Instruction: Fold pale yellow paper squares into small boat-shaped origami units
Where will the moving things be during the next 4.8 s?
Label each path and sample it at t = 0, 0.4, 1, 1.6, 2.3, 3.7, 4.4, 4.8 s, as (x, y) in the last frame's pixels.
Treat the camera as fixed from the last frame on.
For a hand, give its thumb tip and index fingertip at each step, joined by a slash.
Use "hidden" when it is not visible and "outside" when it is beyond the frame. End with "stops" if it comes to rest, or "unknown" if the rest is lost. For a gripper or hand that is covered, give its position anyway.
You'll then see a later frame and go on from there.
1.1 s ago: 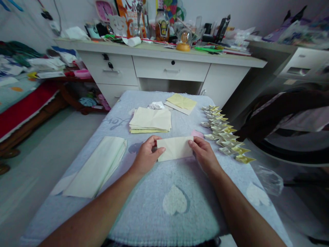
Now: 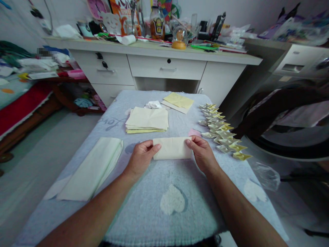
left hand: (161, 146)/(163, 144) (161, 146)/(163, 145) (161, 146)/(162, 146) (160, 147)/(157, 150) (158, 145)/(156, 151) (158, 147)/(155, 144) (164, 154)/(170, 152) (167, 160)/(170, 150)
right hand: (187, 140)/(188, 145) (187, 140)/(189, 145) (188, 141)/(189, 146) (184, 142)/(187, 148) (183, 142)/(186, 148) (180, 144)/(183, 147) (181, 147)/(177, 147) (170, 152)/(177, 146)

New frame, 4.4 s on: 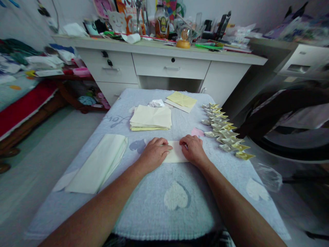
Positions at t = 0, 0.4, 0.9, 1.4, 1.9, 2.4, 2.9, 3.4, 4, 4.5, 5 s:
left hand: (167, 152)/(173, 150) (170, 158)/(173, 148) (169, 156)/(172, 148) (168, 160)/(172, 149) (162, 160)/(172, 149) (161, 161)/(171, 149) (158, 161)/(170, 150) (165, 159)/(170, 150) (162, 161)/(161, 143) (150, 161)/(160, 144) (162, 159)/(164, 137)
right hand: (184, 145)/(180, 145) (173, 151)/(180, 144) (171, 157)/(180, 145) (172, 156)/(180, 146) (169, 158)/(179, 146) (184, 160)/(189, 136) (192, 161)/(192, 136) (174, 159)/(180, 136) (176, 160)/(181, 136) (189, 161)/(190, 136) (184, 147)/(185, 141)

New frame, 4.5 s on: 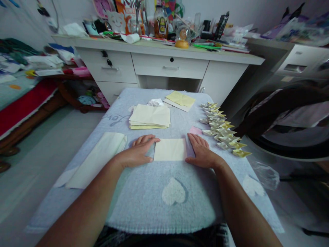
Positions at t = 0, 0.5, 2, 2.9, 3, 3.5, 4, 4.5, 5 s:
left hand: (149, 159)/(159, 142) (160, 157)/(163, 135) (167, 143)/(163, 134) (161, 149)/(166, 139) (160, 149)/(166, 146) (162, 154)/(168, 154) (163, 159)/(169, 157) (167, 156)/(168, 156) (166, 155)/(167, 155)
right hand: (187, 159)/(188, 135) (182, 145)/(183, 140) (171, 166)/(171, 146) (178, 166)/(176, 166) (178, 166)/(176, 167) (177, 163)/(176, 166) (178, 159)/(179, 163) (179, 156)/(182, 160) (180, 157)/(183, 159)

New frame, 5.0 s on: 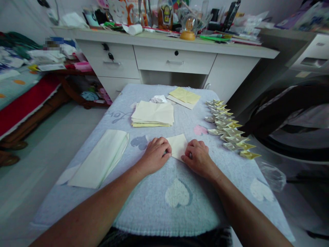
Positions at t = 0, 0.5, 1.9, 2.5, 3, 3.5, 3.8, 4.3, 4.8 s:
left hand: (169, 154)/(170, 154) (169, 153)/(170, 154) (168, 152)/(170, 153) (170, 152)/(170, 152) (171, 153)/(170, 151) (171, 153)/(170, 151) (170, 154)/(169, 151) (171, 154)/(173, 143) (171, 151)/(164, 127)
right hand: (184, 156)/(187, 159) (185, 155)/(187, 159) (179, 170)/(175, 159) (178, 171)/(175, 158) (177, 173)/(175, 159) (182, 176)/(179, 161) (193, 179)/(188, 167) (186, 146)/(186, 133) (184, 139)/(187, 139)

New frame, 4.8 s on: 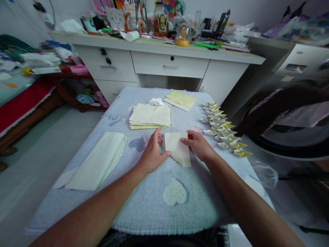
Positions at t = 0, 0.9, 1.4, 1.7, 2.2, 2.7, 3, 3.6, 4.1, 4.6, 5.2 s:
pale yellow paper sheet: (177, 148) (172, 149) (169, 155) stops
left hand: (169, 152)/(161, 129) (166, 145)/(164, 136) (164, 147)/(169, 144) (164, 151)/(167, 144) (162, 156)/(163, 152) (161, 156)/(164, 156) (162, 157)/(164, 158) (164, 157)/(164, 159) (164, 159)/(164, 162) (161, 162)/(164, 163) (158, 164)/(163, 161)
right hand: (180, 140)/(184, 140) (180, 148)/(182, 143) (176, 156)/(172, 152) (172, 163)/(166, 160) (173, 161)/(167, 154) (173, 158)/(165, 152) (174, 158)/(165, 152) (173, 157)/(164, 151) (173, 157)/(164, 151) (169, 154)/(163, 146) (169, 155)/(163, 146)

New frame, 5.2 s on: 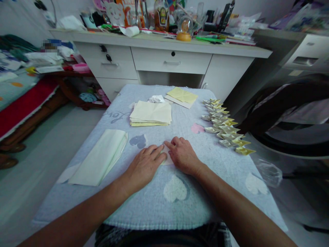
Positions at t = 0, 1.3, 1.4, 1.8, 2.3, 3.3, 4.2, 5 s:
left hand: (158, 161)/(164, 158) (164, 151)/(165, 152) (163, 152)/(166, 151) (164, 153)/(169, 146) (167, 154)/(169, 145) (167, 154)/(170, 145) (166, 152)/(170, 141) (164, 151)/(171, 144)
right hand: (170, 152)/(164, 144) (171, 151)/(165, 142) (173, 150)/(168, 141) (178, 147)/(179, 140) (179, 146)/(179, 143) (178, 152)/(171, 150) (175, 156)/(170, 157) (175, 156)/(170, 157)

